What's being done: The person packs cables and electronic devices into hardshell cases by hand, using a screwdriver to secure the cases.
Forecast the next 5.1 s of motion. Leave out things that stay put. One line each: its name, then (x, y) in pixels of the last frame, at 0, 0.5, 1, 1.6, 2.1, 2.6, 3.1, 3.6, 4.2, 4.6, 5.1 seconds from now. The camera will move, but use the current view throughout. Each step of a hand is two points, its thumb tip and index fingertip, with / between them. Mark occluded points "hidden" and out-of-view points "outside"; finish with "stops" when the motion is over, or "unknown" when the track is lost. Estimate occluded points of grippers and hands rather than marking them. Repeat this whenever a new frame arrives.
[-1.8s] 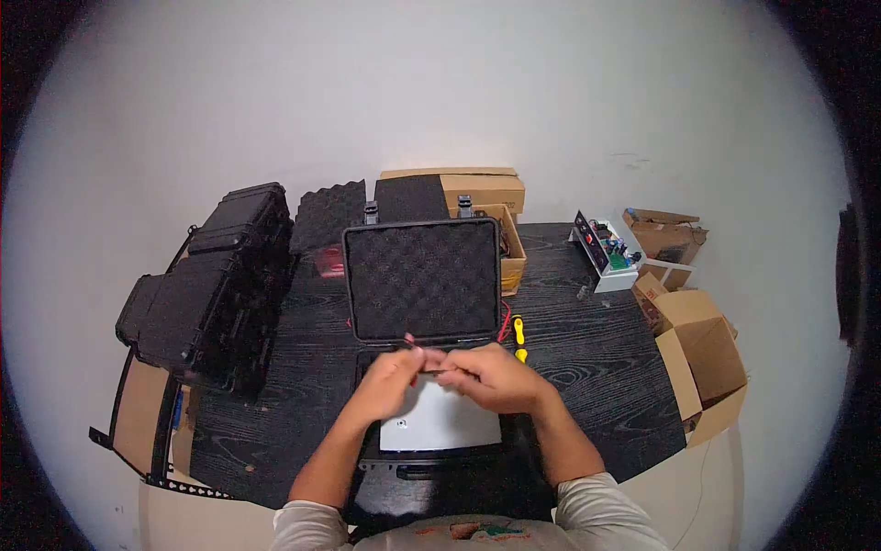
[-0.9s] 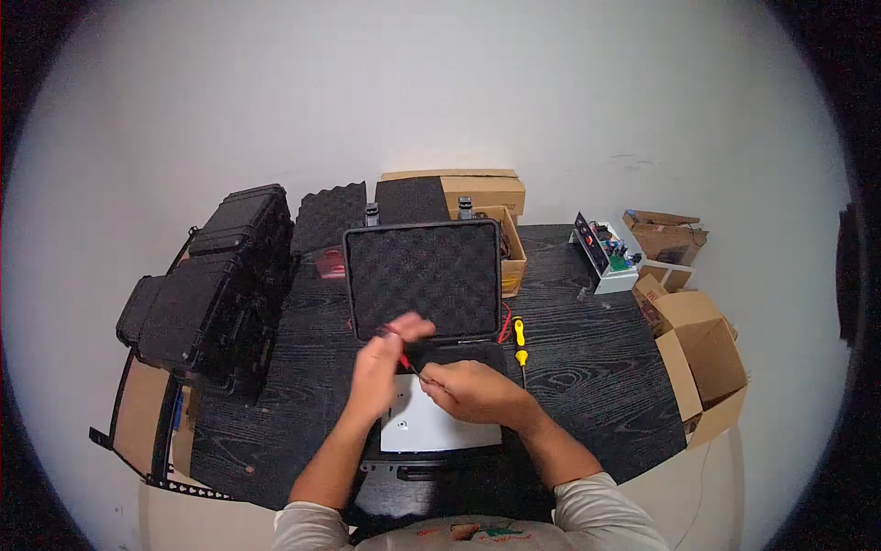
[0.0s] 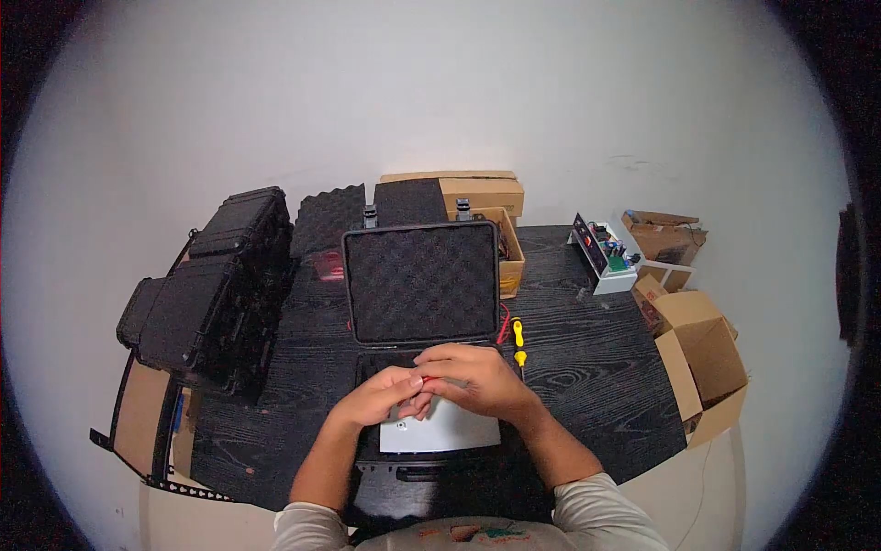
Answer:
red and black test lead cable: (425, 380) (431, 377) (413, 365) (391, 388) (350, 392) (359, 418) (365, 418) (354, 427) (359, 427) (366, 428) (372, 429)
left hand: (418, 374)/(424, 404) (431, 375)/(434, 401) (424, 363)/(422, 352) (375, 391)/(375, 367) (336, 396)/(334, 376) (346, 421)/(342, 400) (361, 428)/(356, 407) (356, 445)/(346, 424) (355, 448)/(349, 430) (368, 444)/(360, 427) (368, 446)/(362, 433)
right hand: (428, 390)/(421, 369) (438, 382)/(423, 367) (440, 370)/(424, 350) (404, 392)/(382, 361) (367, 386)/(344, 361) (365, 409)/(349, 401) (373, 415)/(356, 409) (369, 419)/(353, 413) (370, 415)/(351, 409) (376, 419)/(356, 417) (382, 420)/(368, 421)

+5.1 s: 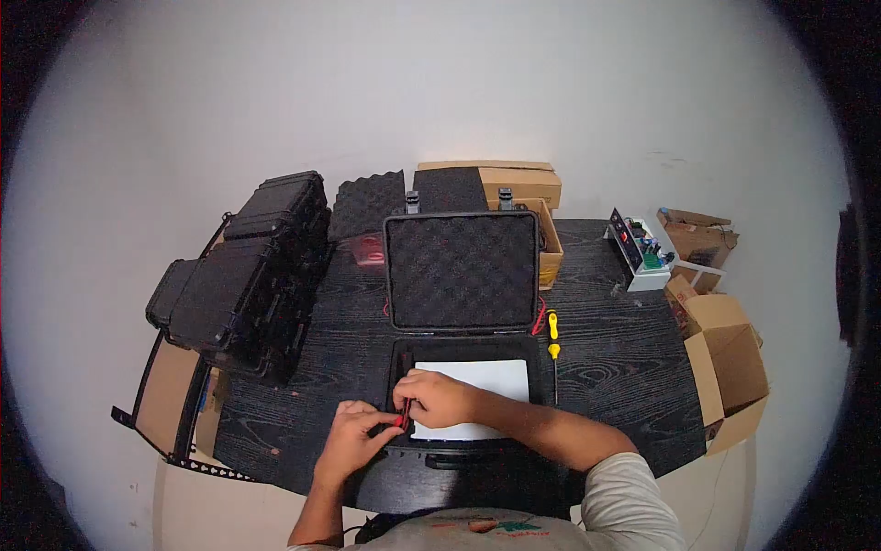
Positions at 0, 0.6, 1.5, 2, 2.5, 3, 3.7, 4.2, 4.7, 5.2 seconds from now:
left hand: (399, 432)/(394, 419) (387, 434)/(385, 412) (397, 426)/(388, 403) (390, 415)/(383, 402) (395, 417)/(390, 405) (398, 416)/(396, 405) (406, 416)/(402, 398) (416, 422)/(404, 391) (406, 413)/(404, 392) (400, 408)/(396, 397)
right hand: (415, 406)/(401, 407) (405, 405)/(387, 393) (402, 403)/(396, 396) (400, 413)/(391, 402) (404, 414)/(399, 406) (409, 401)/(406, 396) (412, 391)/(408, 386) stops

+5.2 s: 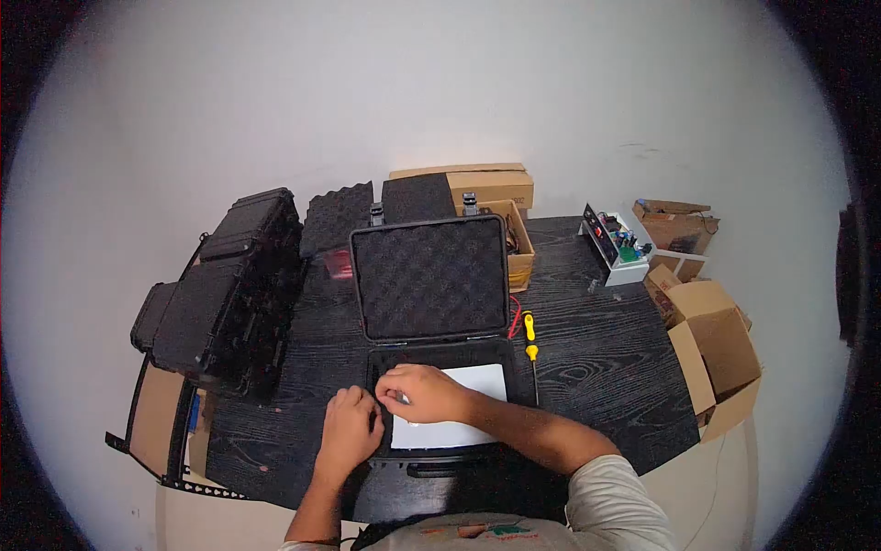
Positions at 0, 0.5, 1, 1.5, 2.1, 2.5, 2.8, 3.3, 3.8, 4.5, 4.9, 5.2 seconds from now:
black cable with plug: (511, 240) (519, 229) (527, 218) (535, 208) (555, 253) (536, 248) (555, 253) (574, 258) (571, 290) (554, 275) (487, 380) (462, 402)
left hand: (377, 419)/(373, 409) (450, 402)/(446, 397) (450, 396)/(445, 393) (451, 398)/(445, 395) (442, 402)/(443, 396) (444, 400)/(441, 396) (442, 402)/(441, 396) (443, 401)/(440, 395) (443, 401)/(440, 396) (444, 400)/(444, 395) (456, 402)/(461, 377) (428, 395)/(445, 408)
right hand: (387, 402)/(386, 396) (514, 226)/(509, 229) (512, 231)/(520, 224) (572, 196)/(560, 197) (565, 248)/(587, 228) (534, 249)/(546, 248) (576, 229)/(566, 239) (617, 245)/(592, 265) (583, 296)/(582, 301) (563, 244)/(561, 240) (483, 362)/(473, 353) (437, 374)/(422, 351)

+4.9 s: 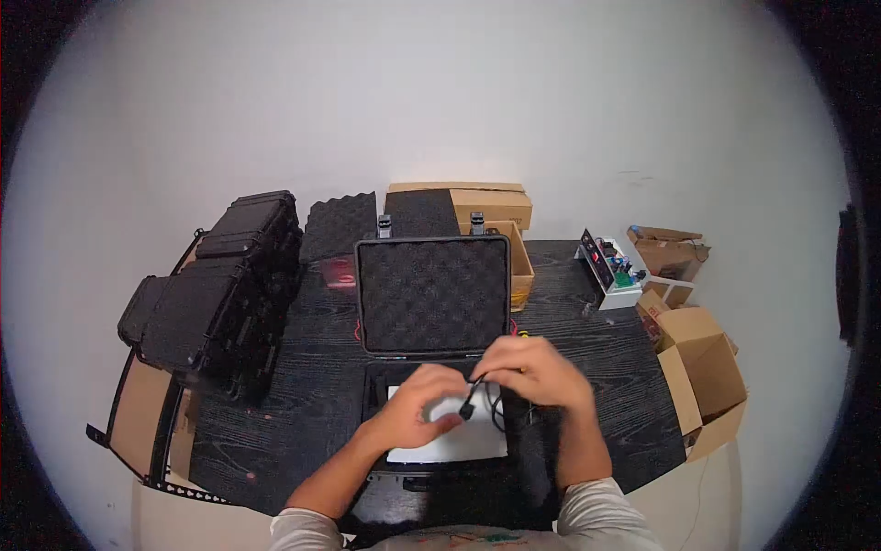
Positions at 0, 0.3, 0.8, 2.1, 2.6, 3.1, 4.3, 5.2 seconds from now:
black cable with plug: (489, 397) (464, 418) (455, 395) (438, 404) (396, 379) (431, 401) (426, 390) (386, 383)
left hand: (458, 418)/(464, 393) (435, 410)/(448, 423) (431, 395)/(455, 374) (443, 430)/(469, 433) (399, 365)/(397, 324) (446, 407)/(459, 430) (453, 398)/(471, 375) (386, 364)/(414, 343)
right hand: (489, 379)/(479, 370) (442, 390)/(427, 366) (464, 400)/(462, 391) (459, 386)/(448, 378) (459, 409)/(454, 404) (456, 389)/(447, 381) (488, 387)/(488, 382) (441, 423)/(416, 404)

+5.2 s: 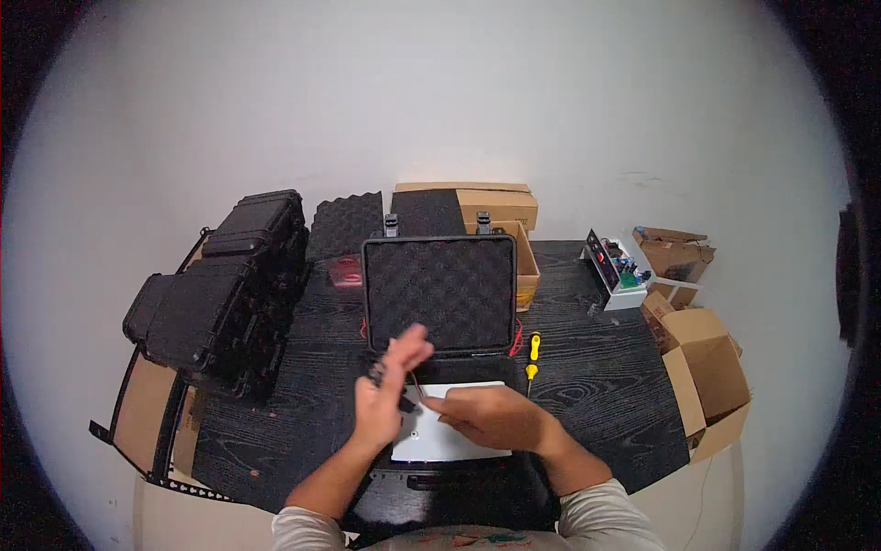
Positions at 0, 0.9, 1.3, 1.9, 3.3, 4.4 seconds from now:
black cable with plug: (392, 380) (450, 419) (407, 362) (367, 373) (377, 385) (415, 366)
left hand: (392, 362)/(420, 341) (457, 438)/(447, 445) (407, 374)/(405, 350) (370, 390)/(362, 364) (365, 400)/(361, 366) (400, 380)/(401, 365)
right hand: (446, 421)/(421, 402) (465, 432)/(448, 407) (427, 360)/(423, 338) (378, 362)/(372, 354) (390, 371)/(378, 365) (445, 374)/(447, 350)

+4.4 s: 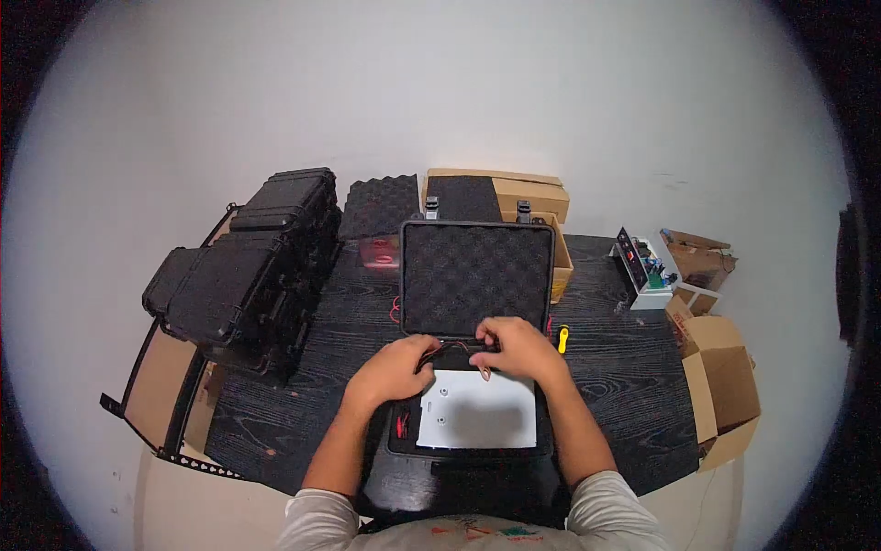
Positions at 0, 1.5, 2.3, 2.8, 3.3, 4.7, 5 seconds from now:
black cable with plug: (449, 351) (462, 358) stops
left hand: (433, 365)/(435, 350) (440, 364)/(437, 360) (451, 376)/(446, 360) (441, 358)/(442, 351) (436, 361)/(443, 356) (443, 354)/(457, 345) (439, 355)/(453, 347)
right hand: (478, 362)/(482, 337) (493, 361)/(489, 354) (495, 362)/(500, 355) (495, 357)/(500, 352) (496, 357)/(498, 350) (483, 368)/(472, 354) (484, 362)/(481, 348)

